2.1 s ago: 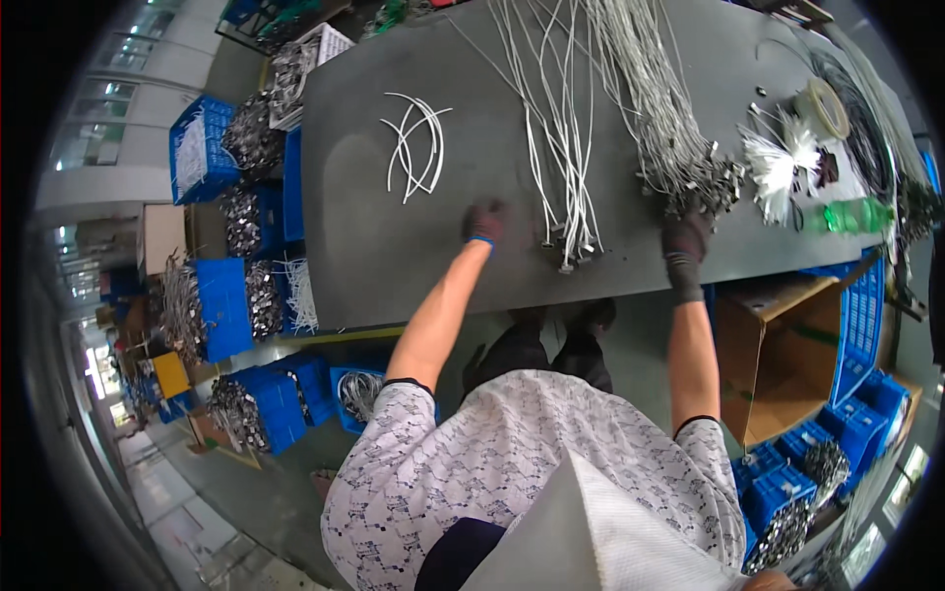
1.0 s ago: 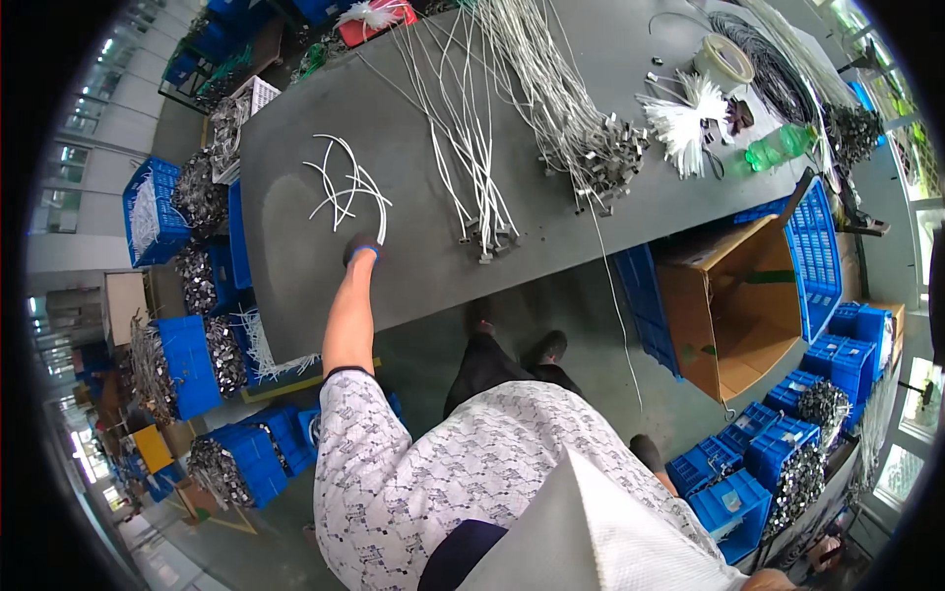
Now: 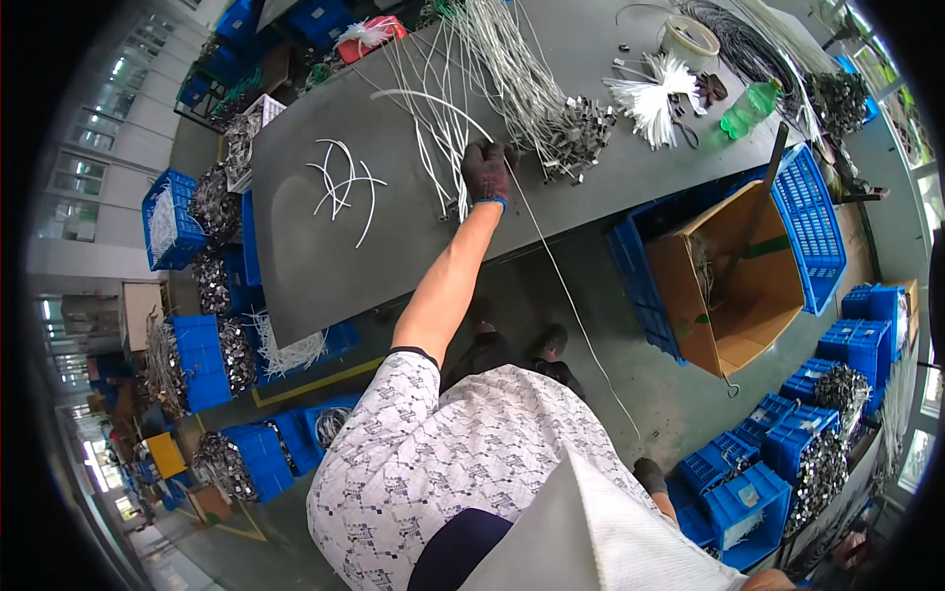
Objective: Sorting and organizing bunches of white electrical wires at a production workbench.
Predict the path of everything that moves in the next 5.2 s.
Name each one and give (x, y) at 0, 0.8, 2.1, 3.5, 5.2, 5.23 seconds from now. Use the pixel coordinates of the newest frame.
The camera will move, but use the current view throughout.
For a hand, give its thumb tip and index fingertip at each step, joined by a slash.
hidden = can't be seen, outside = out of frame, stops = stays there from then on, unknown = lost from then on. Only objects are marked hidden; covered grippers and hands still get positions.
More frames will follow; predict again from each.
short white sleeve tube: (434, 100) (449, 145) hidden hidden hidden hidden
short white sleeve tube: (372, 204) (372, 204) (371, 190) (511, 224) hidden hidden
long thin wire with metal clip: (549, 254) (515, 245) hidden hidden hidden hidden
long thin wire with metal clip: hidden hidden (541, 107) (556, 240) hidden hidden
left hand: (500, 144)/(500, 145) (479, 185)/(482, 186) (371, 234)/(363, 237) (570, 251)/(569, 253) (434, 203)/(436, 211) (427, 198)/(425, 206)
right hand: (637, 470)/(636, 467) (624, 452)/(624, 446) (580, 188)/(599, 170) (620, 394)/(622, 386) (509, 194)/(522, 196) (519, 197)/(533, 198)

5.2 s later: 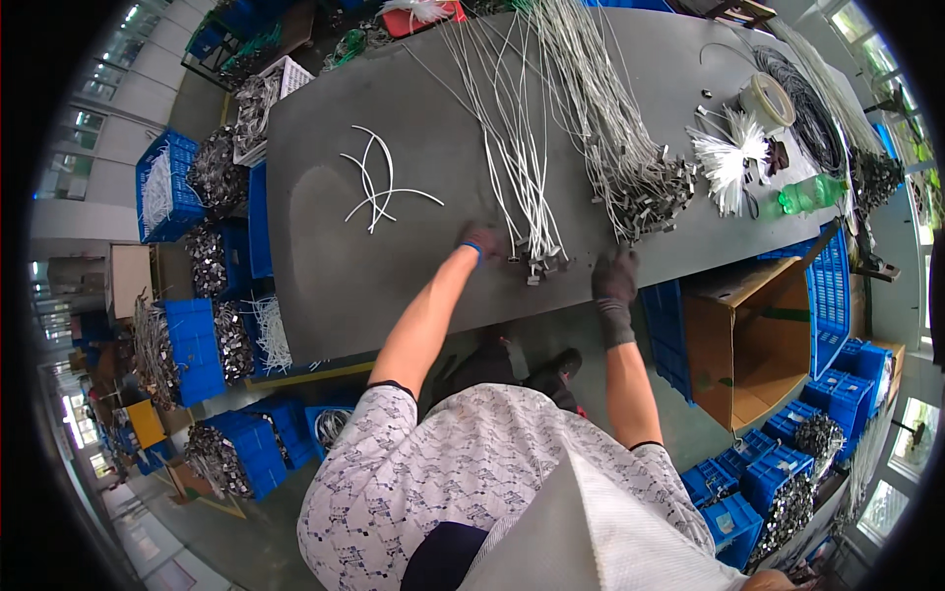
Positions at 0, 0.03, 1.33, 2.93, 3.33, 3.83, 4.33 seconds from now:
short white sleeve tube: (397, 191) (397, 191) (584, 219) (565, 213) (567, 224) hidden hidden
long thin wire with metal clip: (595, 163) (592, 158) (627, 292) (574, 229) (541, 175) (546, 174) hidden
left hand: (508, 234)/(506, 241) (498, 224)/(493, 230) (613, 231)/(620, 228) (590, 256)/(589, 256) (583, 253)/(581, 258) (575, 253)/(575, 258) (377, 225)/(363, 223)
right hand: (599, 252)/(610, 255) (608, 257)/(619, 258) (639, 473)/(640, 468) (621, 407)/(621, 402) (597, 274)/(584, 275) (595, 252)/(600, 253) (626, 241)/(638, 233)

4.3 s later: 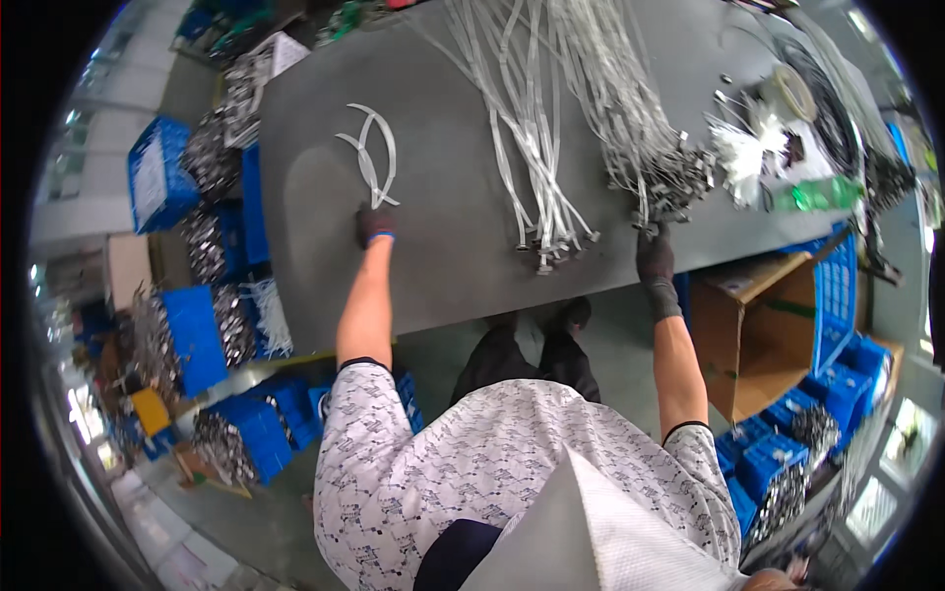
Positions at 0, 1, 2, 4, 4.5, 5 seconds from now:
short white sleeve tube: (393, 157) (592, 258) (615, 240) hidden hidden hidden
short white sleeve tube: (368, 163) (368, 163) (368, 163) (527, 200) (647, 272) (655, 189)
long thin wire with metal clip: (628, 148) (629, 290) (601, 198) hidden hidden hidden
long thin wire with metal clip: hidden hidden hidden (656, 263) (647, 310) (643, 316)
left hand: (384, 208)/(371, 206) (637, 300)/(635, 300) (626, 295)/(622, 293) (553, 244)/(549, 247) (655, 285)/(655, 289) (665, 210)/(661, 217)
right hand: (644, 235)/(657, 227) (627, 484)/(628, 482) (637, 360)/(635, 357) (643, 439)/(643, 439) (633, 519)/(632, 517) (633, 515)/(631, 513)

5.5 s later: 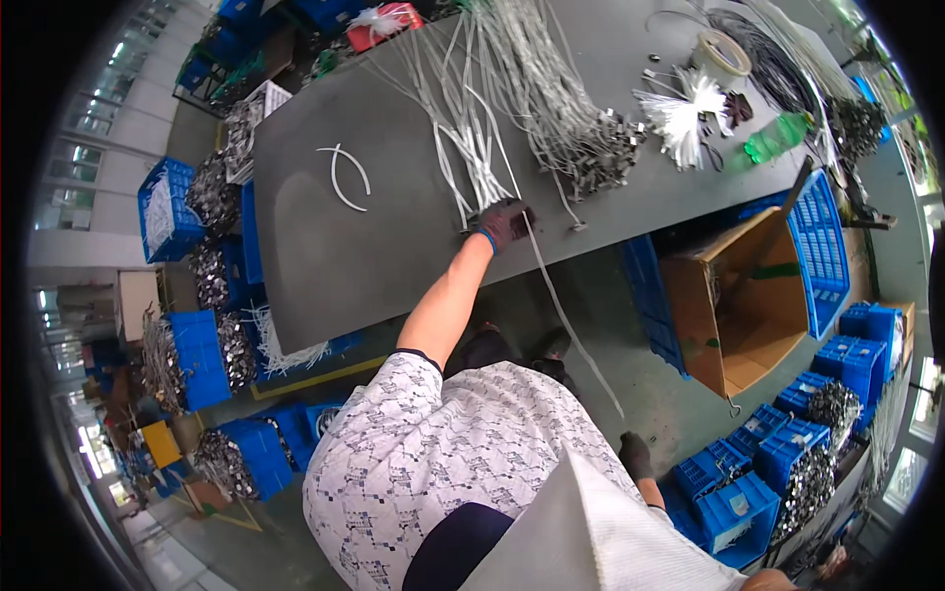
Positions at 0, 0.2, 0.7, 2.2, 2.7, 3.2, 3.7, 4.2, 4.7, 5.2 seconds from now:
short white sleeve tube: (498, 140) (486, 182) (458, 165) hidden hidden hidden hidden hidden hidden hidden
short white sleeve tube: (351, 160) (351, 160) (351, 160) (523, 221) (465, 122) (495, 182) hidden hidden hidden hidden
short white sleeve tube: (334, 180) (334, 180) (334, 180) (334, 180) (334, 180) (334, 180) (334, 180) (322, 183) (386, 187) (532, 199)
long thin wire with metal clip: (529, 229) (495, 185) (458, 148) hidden hidden hidden hidden hidden hidden hidden
long thin wire with metal clip: hidden hidden hidden (585, 259) (570, 254) (481, 157) hidden hidden hidden hidden
long thin wire with metal clip: hidden hidden hidden hidden hidden hidden hidden (555, 142) (590, 235) (594, 248)
left hand: (522, 201)/(526, 205) (523, 229)/(523, 229) (504, 225)/(503, 232) (585, 248)/(586, 250) (536, 158)/(536, 164) (546, 241)/(545, 244) (469, 210)/(474, 217) (362, 214)/(358, 221) (415, 226)/(420, 227) (571, 245)/(576, 249)
right hand: (625, 444)/(622, 439) (598, 370)/(599, 367) (524, 201)/(510, 223) (633, 478)/(633, 474) (643, 472)/(642, 470) (563, 271)/(567, 268) (556, 199)/(567, 193) (579, 255)/(577, 253) (625, 455)/(628, 454) (646, 443)/(647, 442)

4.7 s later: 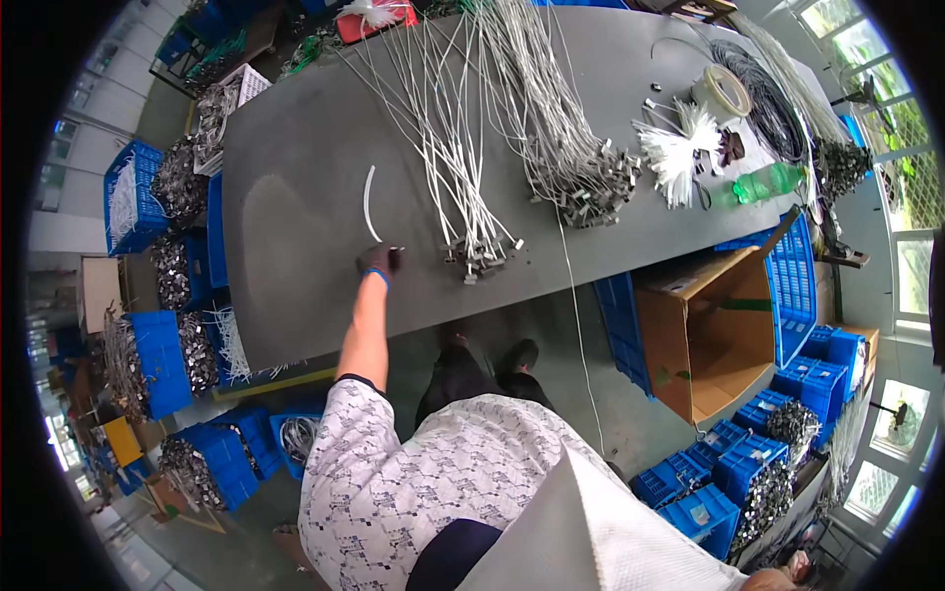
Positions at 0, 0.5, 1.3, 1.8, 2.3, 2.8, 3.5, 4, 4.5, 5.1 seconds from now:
short white sleeve tube: (366, 204) (525, 234) (593, 292) (562, 262) (519, 202) (449, 113) (522, 190) (494, 222) hidden hidden
long thin wire with metal clip: (567, 259) (576, 281) (573, 272) (577, 258) (578, 247) (537, 247) (531, 244) (472, 158) hidden hidden
left hand: (391, 242)/(397, 244) (555, 278)/(559, 282) (567, 317)/(567, 321) (554, 292)/(554, 299) (582, 230)/(584, 231) (513, 147)/(509, 151) (540, 235)/(538, 237) (524, 275)/(513, 278) (486, 259)/(481, 252) (261, 396)/(266, 397)
right hand: (592, 474)/(595, 473) (613, 465)/(614, 463) (603, 464)/(604, 461) (628, 453)/(629, 448) (612, 458)/(613, 454) (601, 470)/(602, 467) (596, 455)/(595, 452) (540, 277)/(526, 278) (509, 256)/(515, 247) (304, 267)/(305, 253)

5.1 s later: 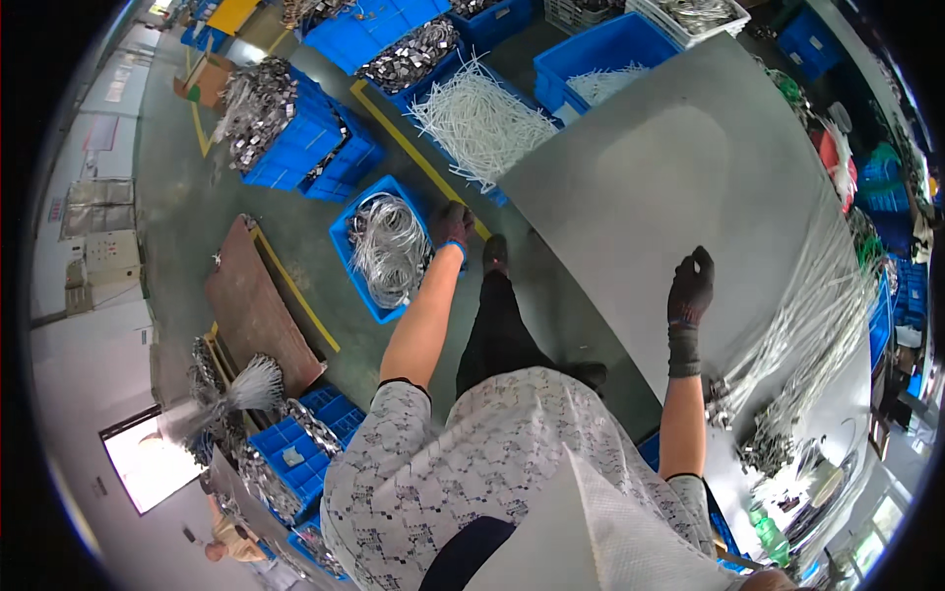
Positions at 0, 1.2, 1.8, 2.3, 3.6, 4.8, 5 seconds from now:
bunch of white sleeve tubes: hidden (508, 154) (503, 180) (512, 182) (470, 117) (729, 146) (742, 196)
left hand: (462, 202)/(461, 205) (515, 161)/(519, 135) (502, 177)/(505, 171) (510, 182)/(513, 171) (473, 125)/(467, 122) (740, 144)/(727, 127) (768, 198)/(752, 173)
right hand: (689, 260)/(699, 250) (633, 135)/(635, 126) (634, 135)/(638, 129) (634, 133)/(638, 127) (629, 134)/(632, 124) (692, 381)/(694, 374) (667, 442)/(669, 438)

